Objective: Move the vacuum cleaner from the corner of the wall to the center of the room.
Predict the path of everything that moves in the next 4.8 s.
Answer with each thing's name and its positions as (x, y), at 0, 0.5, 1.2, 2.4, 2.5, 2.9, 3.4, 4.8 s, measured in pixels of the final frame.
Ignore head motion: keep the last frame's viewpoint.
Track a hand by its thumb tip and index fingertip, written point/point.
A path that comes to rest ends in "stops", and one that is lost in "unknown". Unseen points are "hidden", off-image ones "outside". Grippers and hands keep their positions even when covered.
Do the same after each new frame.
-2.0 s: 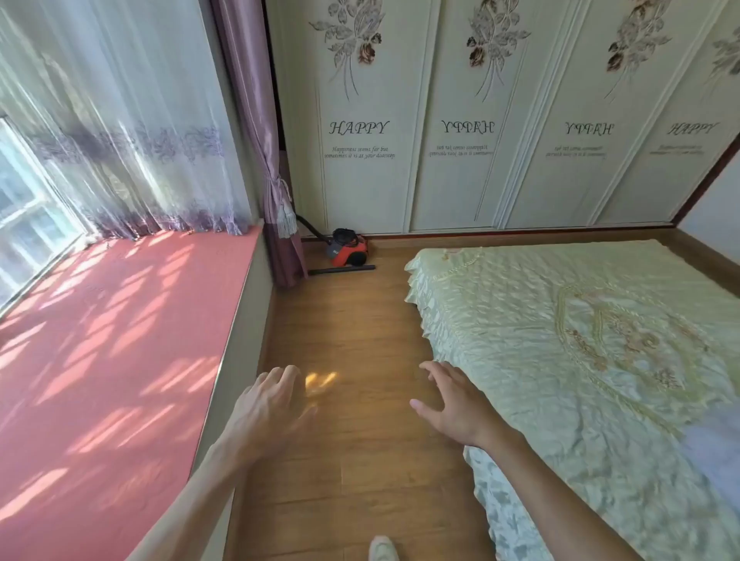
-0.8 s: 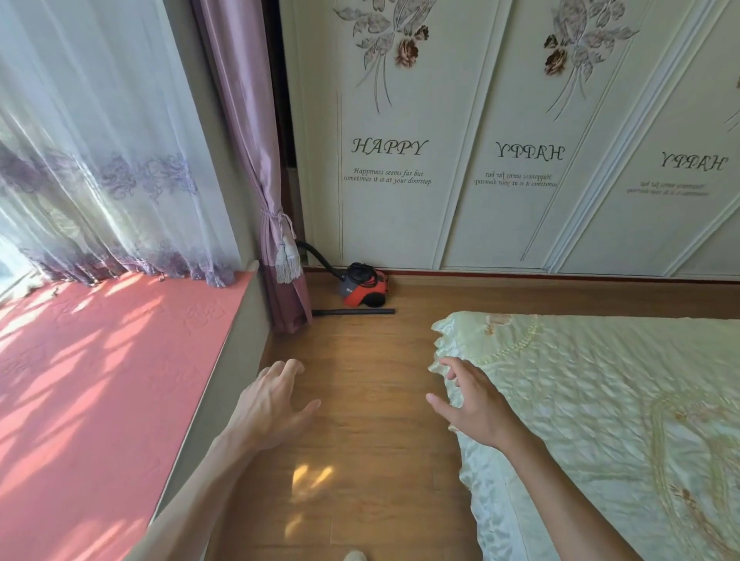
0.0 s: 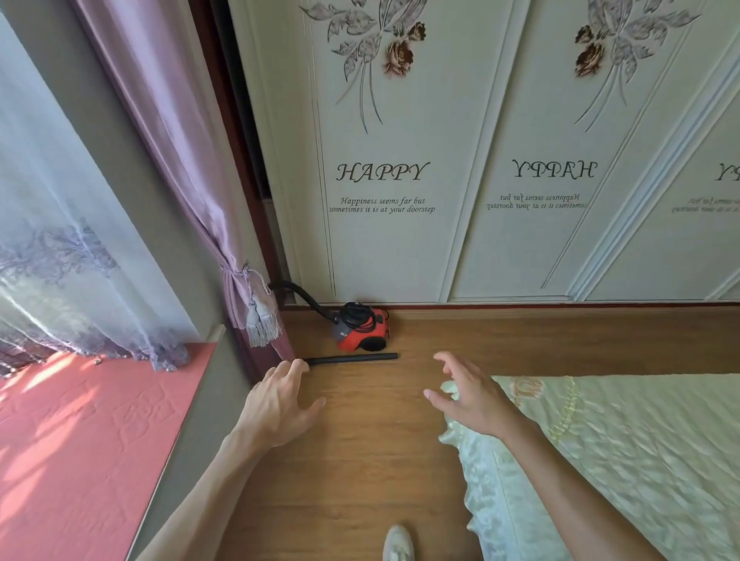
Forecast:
left hand: (325, 400)/(307, 372) (354, 299)/(334, 284) (339, 235)/(328, 226) (348, 234)/(335, 239) (351, 243)/(338, 248) (352, 283)/(342, 290) (355, 327)/(351, 335) (355, 352)/(351, 357)
right hand: (426, 387)/(435, 355) (417, 298)/(421, 277) (383, 232)/(387, 221) (370, 222)/(363, 221) (371, 230)/(363, 230) (368, 268)/(362, 266) (360, 306)/(356, 299) (358, 316)/(355, 310)

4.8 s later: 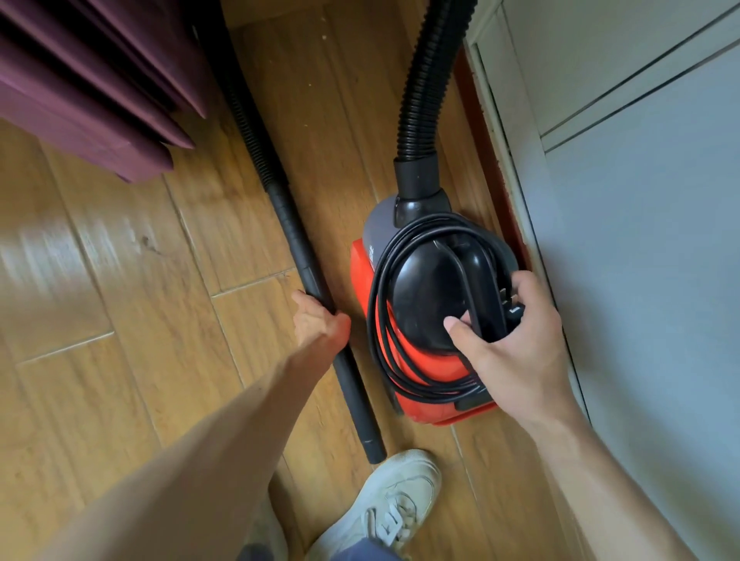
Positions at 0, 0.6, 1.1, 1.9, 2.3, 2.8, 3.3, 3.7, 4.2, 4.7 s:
red and black canister vacuum cleaner: (434, 315) (428, 341) (388, 469) hidden hidden hidden hidden hidden hidden hidden
black vacuum wand with hose: (325, 312) (278, 374) (168, 550) hidden hidden hidden hidden hidden hidden hidden
black power plug with cord: (510, 308) (512, 349) outside hidden hidden hidden hidden hidden hidden hidden
left hand: (337, 317)/(317, 306) (291, 336)/(263, 336) (196, 499)/(156, 504) unknown
right hand: (450, 317)/(476, 299) (453, 336)/(474, 340) (436, 545)/(495, 545) unknown

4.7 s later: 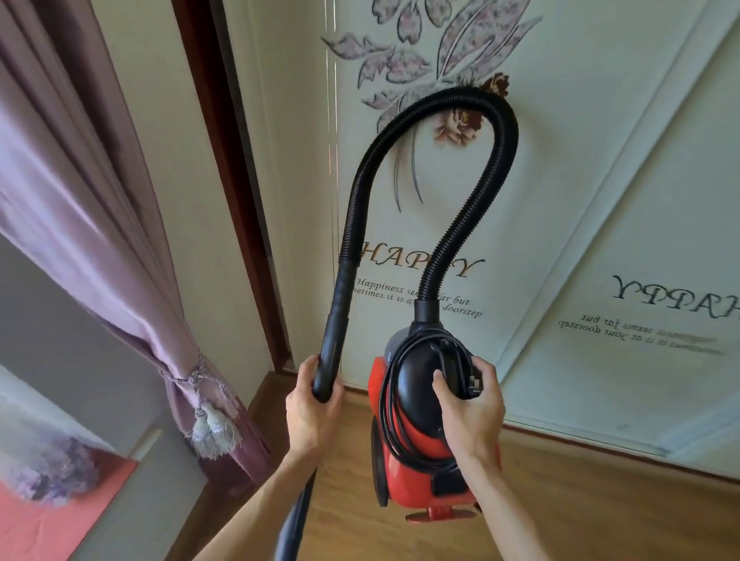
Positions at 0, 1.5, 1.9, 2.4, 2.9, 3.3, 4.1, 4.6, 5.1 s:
red and black canister vacuum cleaner: (424, 419) (685, 525) (711, 461) outside outside outside outside outside outside
black vacuum wand with hose: (323, 387) (577, 397) (622, 347) (715, 370) outside outside outside outside outside
black power plug with cord: (474, 385) outside outside outside outside outside outside outside outside
left hand: (341, 379)/(322, 356) (602, 403)/(598, 374) (644, 358)/(650, 335) outside outside outside outside outside outside
right hand: (439, 372)/(463, 359) outside outside outside outside outside outside outside outside

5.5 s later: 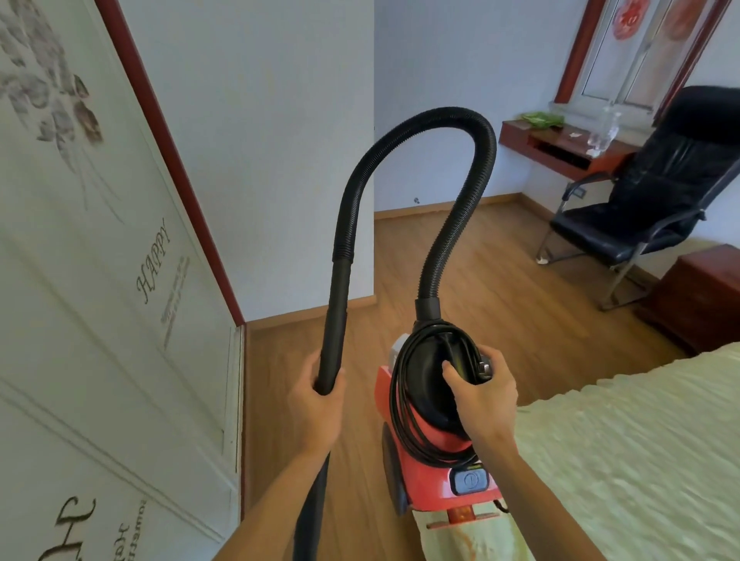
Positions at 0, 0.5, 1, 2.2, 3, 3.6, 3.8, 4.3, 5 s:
red and black canister vacuum cleaner: (435, 416) (425, 344) (431, 279) (505, 235) (529, 209) (519, 208) (516, 214) (506, 237) (495, 270)
black vacuum wand with hose: (325, 382) (335, 285) (360, 213) (468, 164) (501, 158) (494, 169) (495, 174) (484, 207) (474, 249)
black power plug with cord: (484, 370) (453, 280) (450, 214) (527, 171) (555, 154) (539, 154) (534, 162) (520, 191) (504, 233)
left hand: (345, 371)/(328, 349) (351, 283)/(340, 271) (373, 219)/(366, 208) (473, 172)/(470, 165) (504, 161)/(498, 156) (497, 168)/(492, 166) (496, 172)/(491, 170) (485, 201)/(479, 202) (475, 243)/(469, 244)
right hand: (445, 361)/(466, 346) (425, 275)/(443, 265) (429, 211)/(443, 205) (513, 169)/(524, 166) (542, 154)/(550, 149) (528, 156)/(533, 152) (523, 163)/(527, 160) (510, 192)/(513, 189) (496, 234)/(498, 230)

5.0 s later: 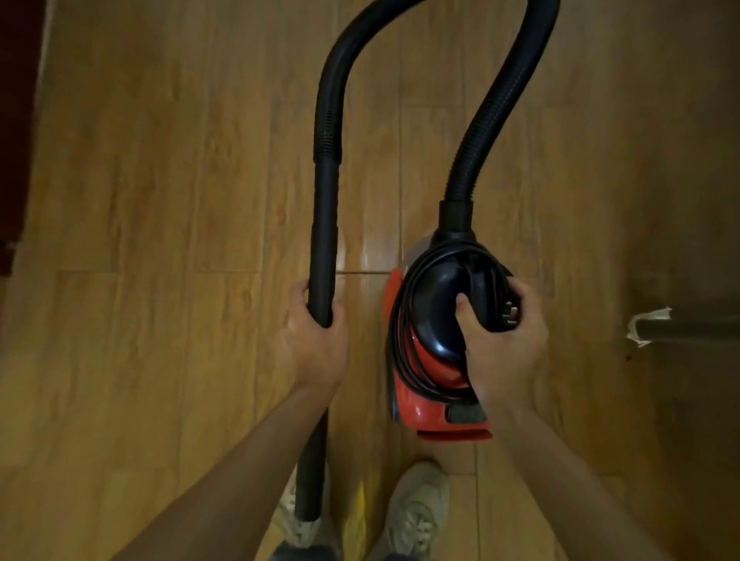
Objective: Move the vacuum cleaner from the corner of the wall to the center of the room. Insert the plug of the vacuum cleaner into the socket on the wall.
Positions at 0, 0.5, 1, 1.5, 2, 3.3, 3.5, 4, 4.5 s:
red and black canister vacuum cleaner: (442, 335) (429, 321) (431, 320) (432, 329) (432, 329) (432, 329) (432, 329) (432, 329) hidden
black vacuum wand with hose: (320, 318) (331, 307) (332, 292) (325, 294) (327, 298) (300, 286) (300, 286) (300, 286) hidden
black power plug with cord: (509, 316) (476, 299) (472, 296) (471, 299) (490, 313) (616, 40) outside hidden hidden
left hand: (334, 293)/(311, 278) (341, 287)/(319, 277) (340, 274)/(319, 265) (334, 285)/(314, 277) (339, 291)/(314, 278) (498, 217)/(518, 194) (688, 69)/outside unknown
right hand: (459, 294)/(491, 275) (438, 280)/(465, 265) (437, 281)/(459, 265) (446, 279)/(472, 269) (478, 300)/(472, 301) (600, 25)/(592, 68) outside unknown

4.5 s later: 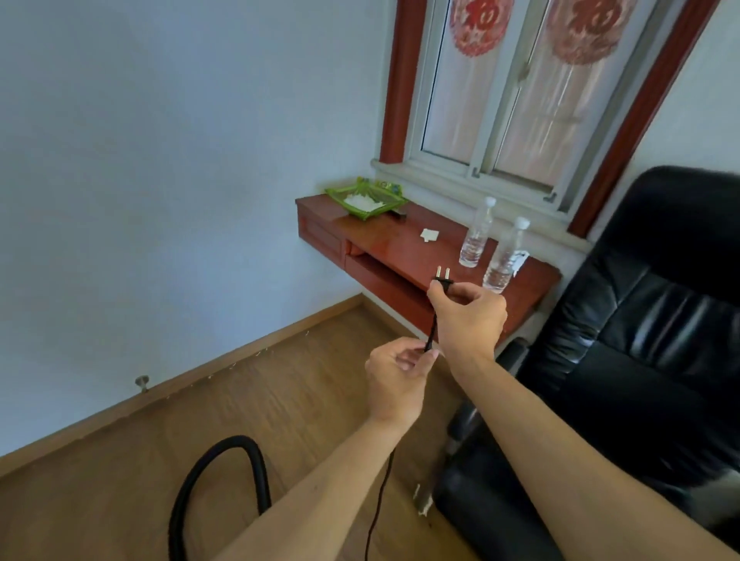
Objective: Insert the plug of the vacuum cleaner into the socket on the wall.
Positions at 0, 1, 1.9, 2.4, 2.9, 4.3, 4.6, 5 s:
black power plug with cord: (442, 285) hidden hidden outside outside outside stops

